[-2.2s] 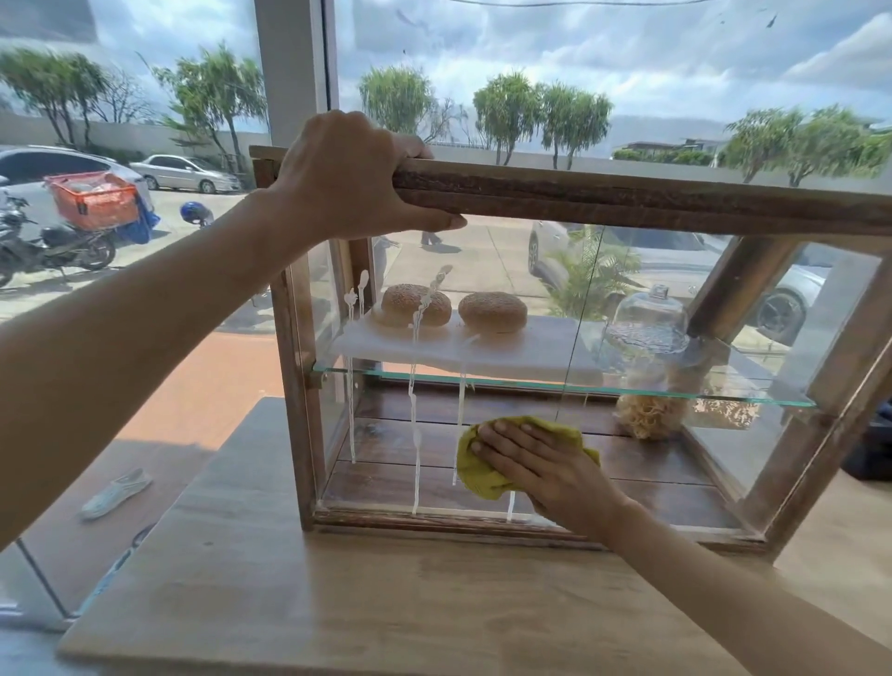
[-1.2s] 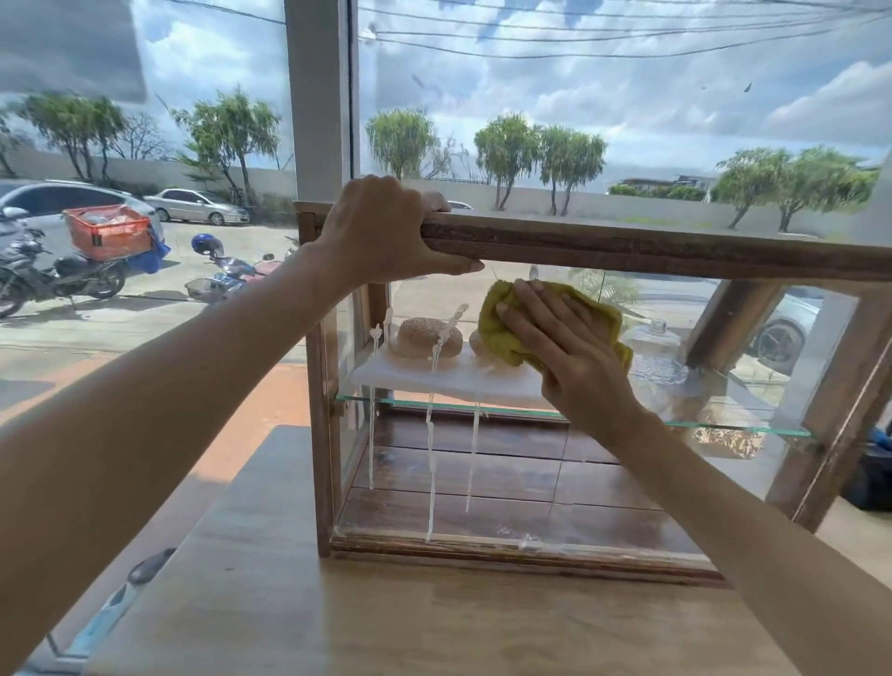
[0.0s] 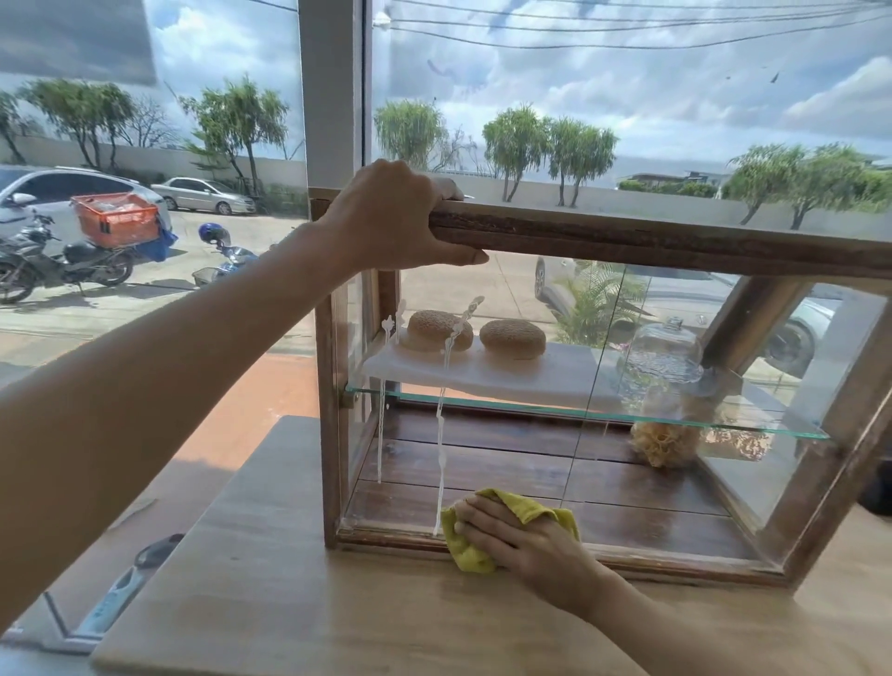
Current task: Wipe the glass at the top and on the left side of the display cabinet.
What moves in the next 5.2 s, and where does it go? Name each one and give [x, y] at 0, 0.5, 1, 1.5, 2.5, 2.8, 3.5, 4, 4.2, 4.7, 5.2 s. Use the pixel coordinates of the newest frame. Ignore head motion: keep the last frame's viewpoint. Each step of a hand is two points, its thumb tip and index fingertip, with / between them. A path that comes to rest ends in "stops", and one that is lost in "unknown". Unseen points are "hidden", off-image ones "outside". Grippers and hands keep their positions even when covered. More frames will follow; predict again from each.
yellow cleaning cloth: [502, 528] [556, 318] [478, 313] [455, 426] [486, 377] [484, 329] [399, 310] [395, 385] [393, 432] [394, 517] [417, 337]
left hand: [493, 257]/[466, 201] [451, 247]/[422, 190] [454, 243]/[425, 194] [455, 241]/[423, 195] [426, 244]/[399, 191] [429, 243]/[397, 190] stops
right hand: [493, 528]/[460, 513] [568, 336]/[522, 283] [495, 328]/[440, 284] [471, 425]/[421, 407] [509, 395]/[458, 347] [500, 349]/[455, 290] [406, 336]/[357, 275] [399, 402]/[347, 363] [395, 448]/[345, 417] [386, 535]/[350, 520] [424, 347]/[379, 313]

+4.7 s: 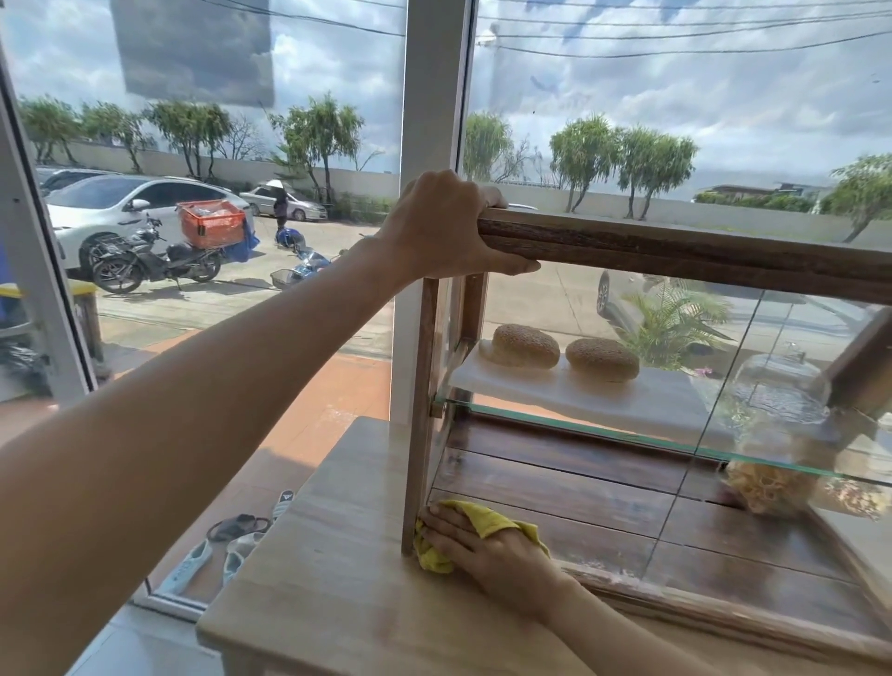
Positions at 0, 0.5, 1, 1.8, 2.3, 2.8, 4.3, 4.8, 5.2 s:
yellow cleaning cloth: [471, 534] [515, 354] [475, 495] [580, 400] [548, 549] [659, 448] [430, 551] [402, 571] [415, 570]
left hand: [546, 255]/[509, 212] [547, 257]/[510, 205] [554, 258]/[501, 214] [555, 257]/[502, 208] [558, 262]/[505, 207] [556, 270]/[496, 219] [553, 266]/[487, 230] stops
right hand: [463, 552]/[427, 531] [521, 364]/[479, 327] [472, 494]/[435, 477] [588, 405]/[541, 372] [535, 551]/[506, 530] [678, 471]/[639, 415] [421, 546]/[462, 520] [403, 577]/[427, 520] [426, 586]/[426, 514]

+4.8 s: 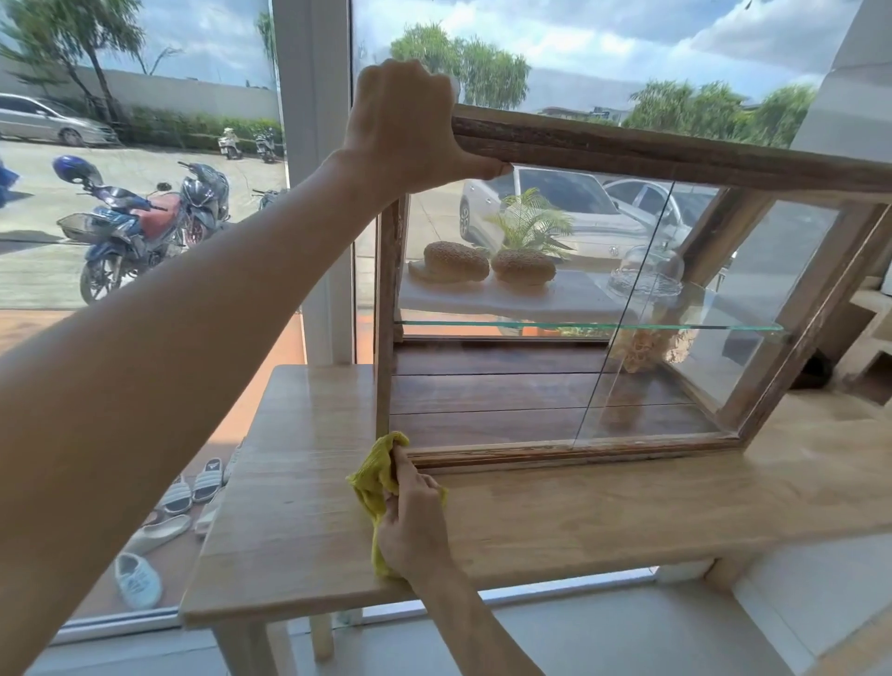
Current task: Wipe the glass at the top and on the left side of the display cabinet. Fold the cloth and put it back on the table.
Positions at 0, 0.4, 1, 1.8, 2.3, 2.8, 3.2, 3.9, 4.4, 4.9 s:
yellow cleaning cloth: [386, 491] [397, 486] [413, 441] [436, 477] [440, 387] [438, 454] [439, 469] [517, 308] [526, 252] [521, 313]
left hand: [516, 169]/[430, 133] [523, 166]/[431, 132] [516, 166]/[431, 128] [520, 167]/[435, 134] [516, 166]/[435, 131] [514, 165]/[437, 126] [514, 168]/[434, 123] [504, 166]/[452, 102] [494, 172]/[468, 201] [542, 231]/[540, 222]
right hand: [390, 495]/[398, 441] [411, 497]/[396, 436] [419, 467]/[402, 405] [439, 487]/[399, 451] [443, 393]/[409, 365] [441, 474]/[401, 458] [437, 485]/[386, 453] [529, 301]/[518, 273] [548, 241]/[545, 217] [524, 317]/[543, 290]

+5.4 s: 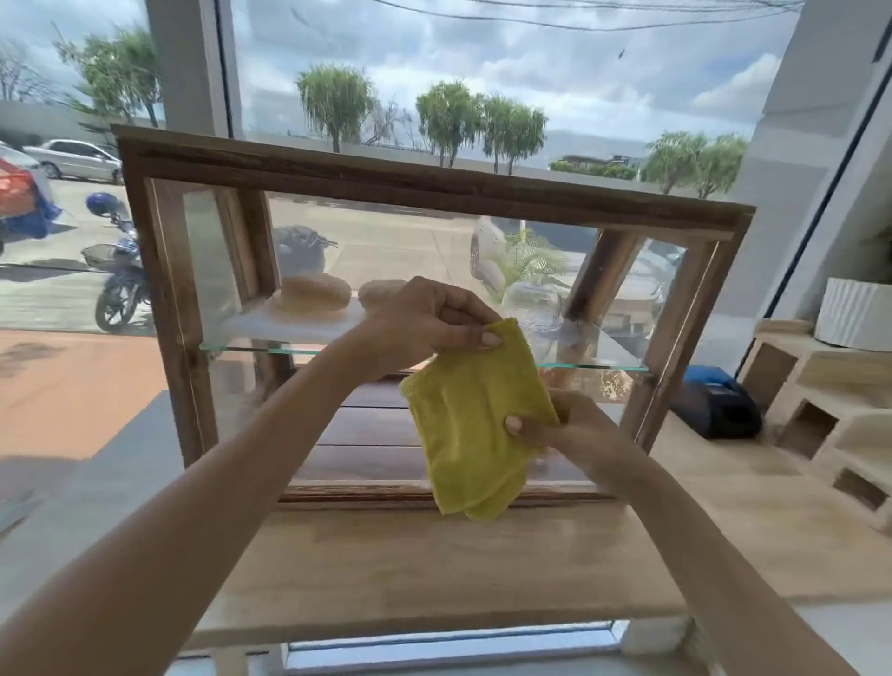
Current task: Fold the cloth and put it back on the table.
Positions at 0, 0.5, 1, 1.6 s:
yellow cleaning cloth: [478, 418] [696, 476] [766, 536] [736, 543]
left hand: [488, 346]/[495, 329] [658, 450]/[658, 432] [706, 492]/[700, 503] [706, 499]/[680, 473]
right hand: [499, 421]/[499, 411] [722, 445]/[723, 450] [767, 485]/[768, 497] [733, 490]/[722, 469]

